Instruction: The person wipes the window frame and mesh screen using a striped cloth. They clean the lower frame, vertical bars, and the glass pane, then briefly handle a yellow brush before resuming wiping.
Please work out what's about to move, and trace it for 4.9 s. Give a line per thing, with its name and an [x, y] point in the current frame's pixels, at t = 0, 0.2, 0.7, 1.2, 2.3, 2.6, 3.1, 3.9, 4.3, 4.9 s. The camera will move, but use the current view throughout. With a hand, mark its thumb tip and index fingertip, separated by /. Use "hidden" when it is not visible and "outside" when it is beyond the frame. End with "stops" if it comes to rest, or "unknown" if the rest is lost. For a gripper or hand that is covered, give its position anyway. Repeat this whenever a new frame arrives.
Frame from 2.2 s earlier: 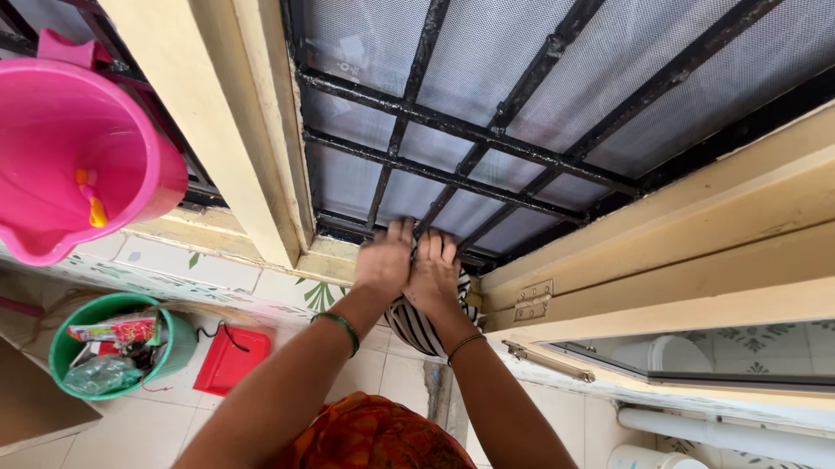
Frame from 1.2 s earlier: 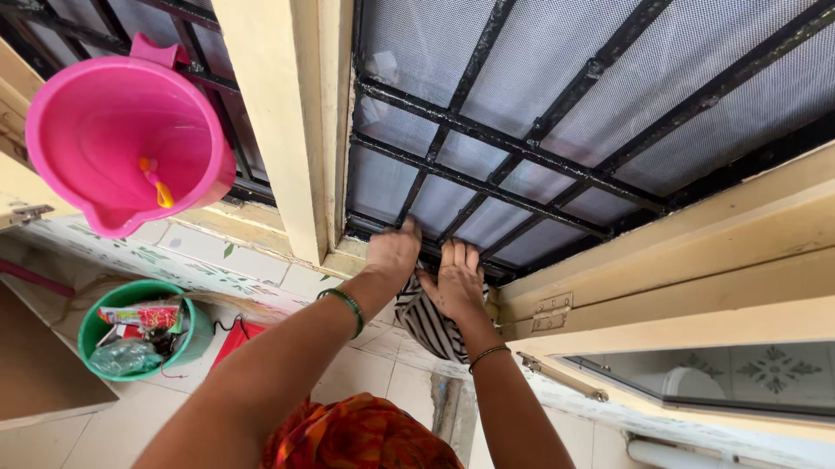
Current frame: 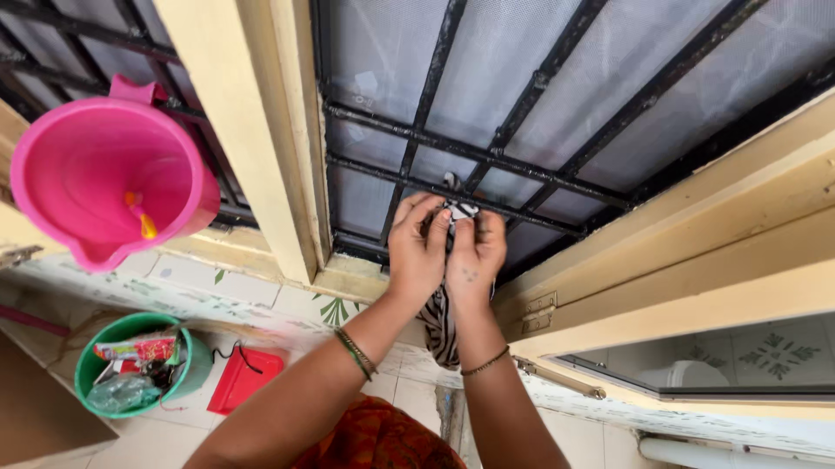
black-and-white striped cloth: [442, 293] [435, 291] [445, 288] [430, 306] [448, 321] [421, 322] [394, 265] [391, 291] [402, 289] [398, 299]
left hand: [442, 213]/[441, 201] [435, 214]/[440, 207] [445, 223]/[452, 214] [435, 233]/[441, 226] [454, 228]/[460, 227] [417, 254]/[426, 239] [366, 236]/[360, 220] [390, 219]/[381, 203] [397, 214]/[391, 197] [391, 205]/[391, 199]
right hand: [465, 222]/[467, 213] [455, 225]/[458, 212] [468, 229]/[474, 223] [447, 246]/[447, 240] [468, 231]/[469, 226] [430, 255]/[432, 247] [418, 248]/[424, 232] [400, 217]/[400, 210] [413, 217]/[412, 212] [414, 201]/[413, 201]

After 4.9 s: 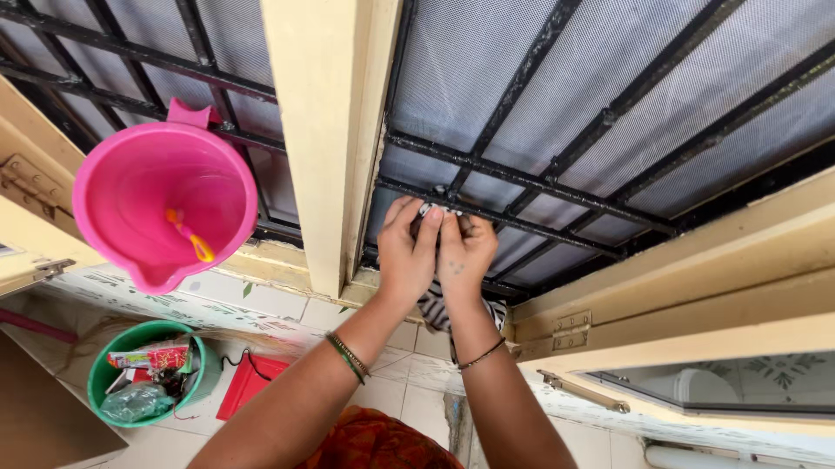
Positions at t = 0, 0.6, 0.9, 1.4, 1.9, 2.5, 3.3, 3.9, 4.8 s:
black-and-white striped cloth: [437, 302] [451, 295] [444, 299] [440, 291] [440, 292] [447, 296] [439, 319] [448, 312] [496, 336]
left hand: [433, 213]/[430, 206] [393, 274]/[391, 280] [364, 285]/[363, 280] [375, 290]/[367, 274] [370, 293]/[358, 278] [368, 304]/[359, 290] [370, 290]/[372, 283] [372, 303]/[365, 279] [426, 310]/[430, 267]
right hand: [449, 208]/[447, 207] [418, 257]/[419, 248] [379, 260]/[384, 233] [371, 247]/[375, 220] [372, 233]/[374, 232] [380, 279]/[381, 257] [376, 316]/[387, 293] [386, 265]/[388, 266] [445, 300]/[452, 291]

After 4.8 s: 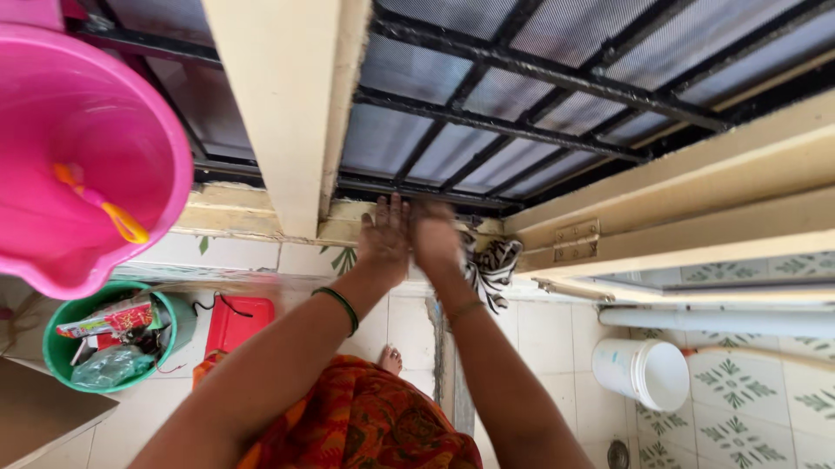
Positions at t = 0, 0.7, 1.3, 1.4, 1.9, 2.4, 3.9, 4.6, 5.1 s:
black-and-white striped cloth: [480, 261] [462, 272] [459, 270] [457, 269] [458, 282] [461, 284] [332, 279] [341, 265] [346, 287]
left hand: [407, 245]/[406, 198] [385, 255]/[403, 200] [389, 257]/[405, 202] [392, 258]/[406, 203] [445, 283]/[431, 218] [450, 300]/[438, 281] [345, 277]/[340, 255] [341, 276]/[327, 259] [345, 279]/[324, 263]
right hand: [424, 230]/[431, 219] [467, 240]/[481, 224] [490, 226]/[491, 234] [485, 235]/[494, 214] [481, 263]/[489, 257] [482, 269]/[488, 238] [371, 246]/[374, 229] [358, 231]/[345, 223] [339, 230]/[332, 229]

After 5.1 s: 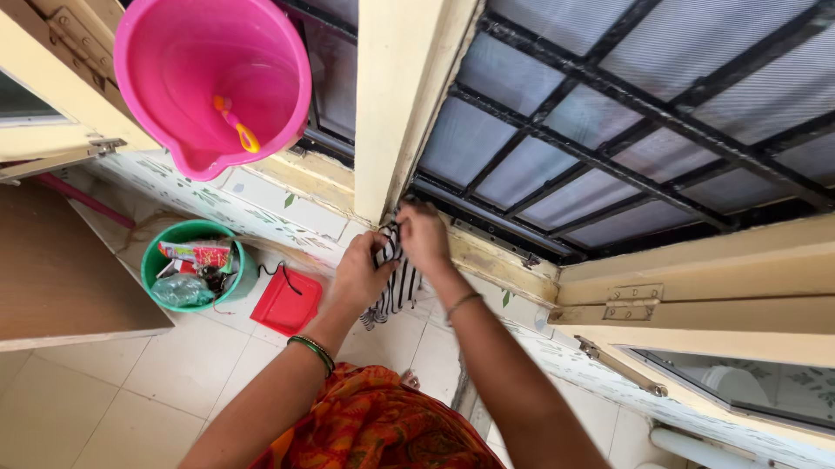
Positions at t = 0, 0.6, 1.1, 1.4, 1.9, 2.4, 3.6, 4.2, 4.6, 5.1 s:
black-and-white striped cloth: [393, 274] [408, 268] [474, 28] [448, 130] [456, 62] [409, 99] outside [431, 130] [407, 183] [445, 201]
left hand: [395, 265]/[382, 244] [429, 267]/[428, 251] [367, 65]/[331, 0] [438, 109]/outside [407, 148]/outside outside [409, 51]/outside [431, 38]/outside [432, 30]/outside [450, 10]/outside
right hand: [405, 220]/[399, 218] [482, 208]/[478, 194] [436, 32]/outside [365, 115]/[401, 78] [393, 59]/[424, 3] outside unknown

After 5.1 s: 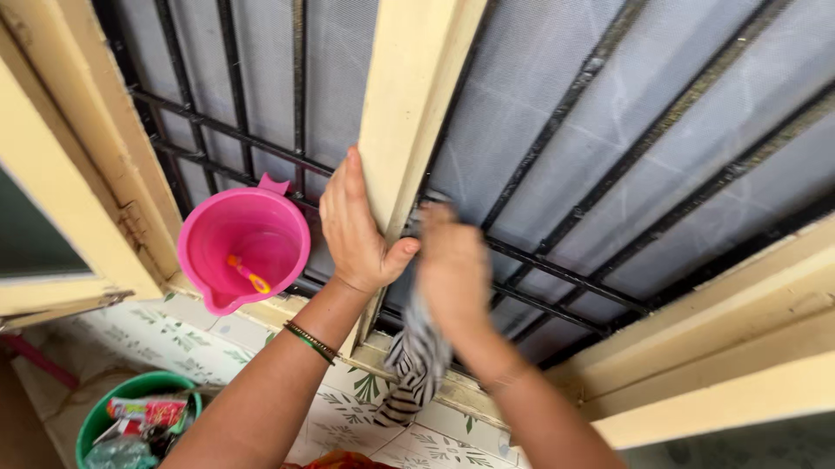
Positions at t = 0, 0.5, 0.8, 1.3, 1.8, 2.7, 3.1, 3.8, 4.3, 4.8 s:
black-and-white striped cloth: [419, 332] [409, 319] [447, 348] [492, 368] [511, 391] [530, 400] [470, 335] [479, 349] [517, 364] [485, 413]
left hand: [417, 246]/[345, 154] [414, 241]/[347, 156] [483, 262]/[487, 245] [523, 240]/[524, 200] [520, 244]/[523, 201] [505, 295]/[508, 257] [450, 351]/[447, 333] [507, 371]/[506, 352] [497, 359]/[491, 347] [542, 336]/[524, 330]
right hand: [428, 246]/[430, 207] [423, 248]/[431, 230] [507, 262]/[519, 249] [576, 306]/[573, 303] [620, 322]/[612, 325] [626, 325]/[631, 320] [427, 262]/[429, 250] [547, 327]/[548, 312] [571, 355]/[582, 341] [528, 352]/[532, 343]

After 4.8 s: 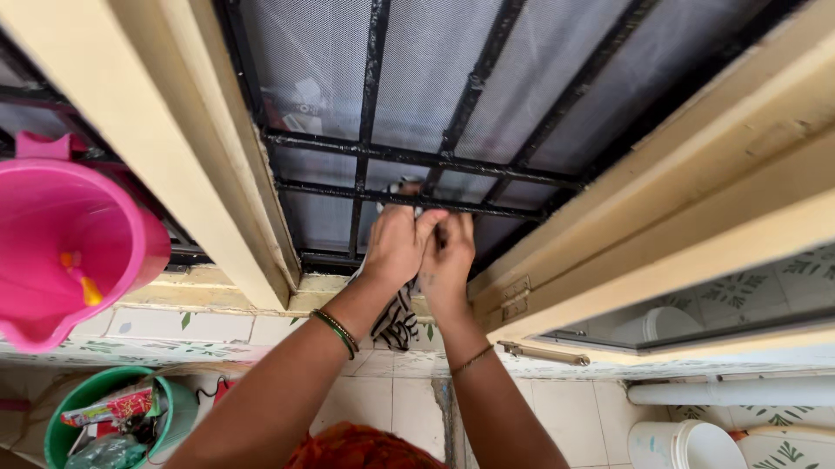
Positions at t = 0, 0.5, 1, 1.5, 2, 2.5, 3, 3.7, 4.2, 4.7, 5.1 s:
black-and-white striped cloth: [398, 306] [401, 255] [397, 273] [396, 256] [400, 266] [382, 269] [351, 240] [319, 277] [354, 281] [348, 287] [357, 287]
left hand: [439, 208]/[423, 206] [399, 251]/[394, 246] [437, 214]/[445, 218] [447, 223]/[437, 201] [422, 288]/[421, 279] [360, 268]/[362, 256] [345, 263]/[343, 255] [318, 283]/[309, 268] [307, 293]/[298, 280] [302, 297]/[298, 270] [312, 295]/[301, 261]
right hand: [430, 229]/[432, 218] [434, 264]/[444, 250] [444, 218]/[464, 212] [456, 195]/[467, 190] [433, 261]/[448, 244] [404, 212]/[426, 197] [365, 222]/[374, 206] [331, 242]/[351, 226] [294, 233]/[290, 218] [307, 251]/[313, 224] [316, 253]/[319, 213]

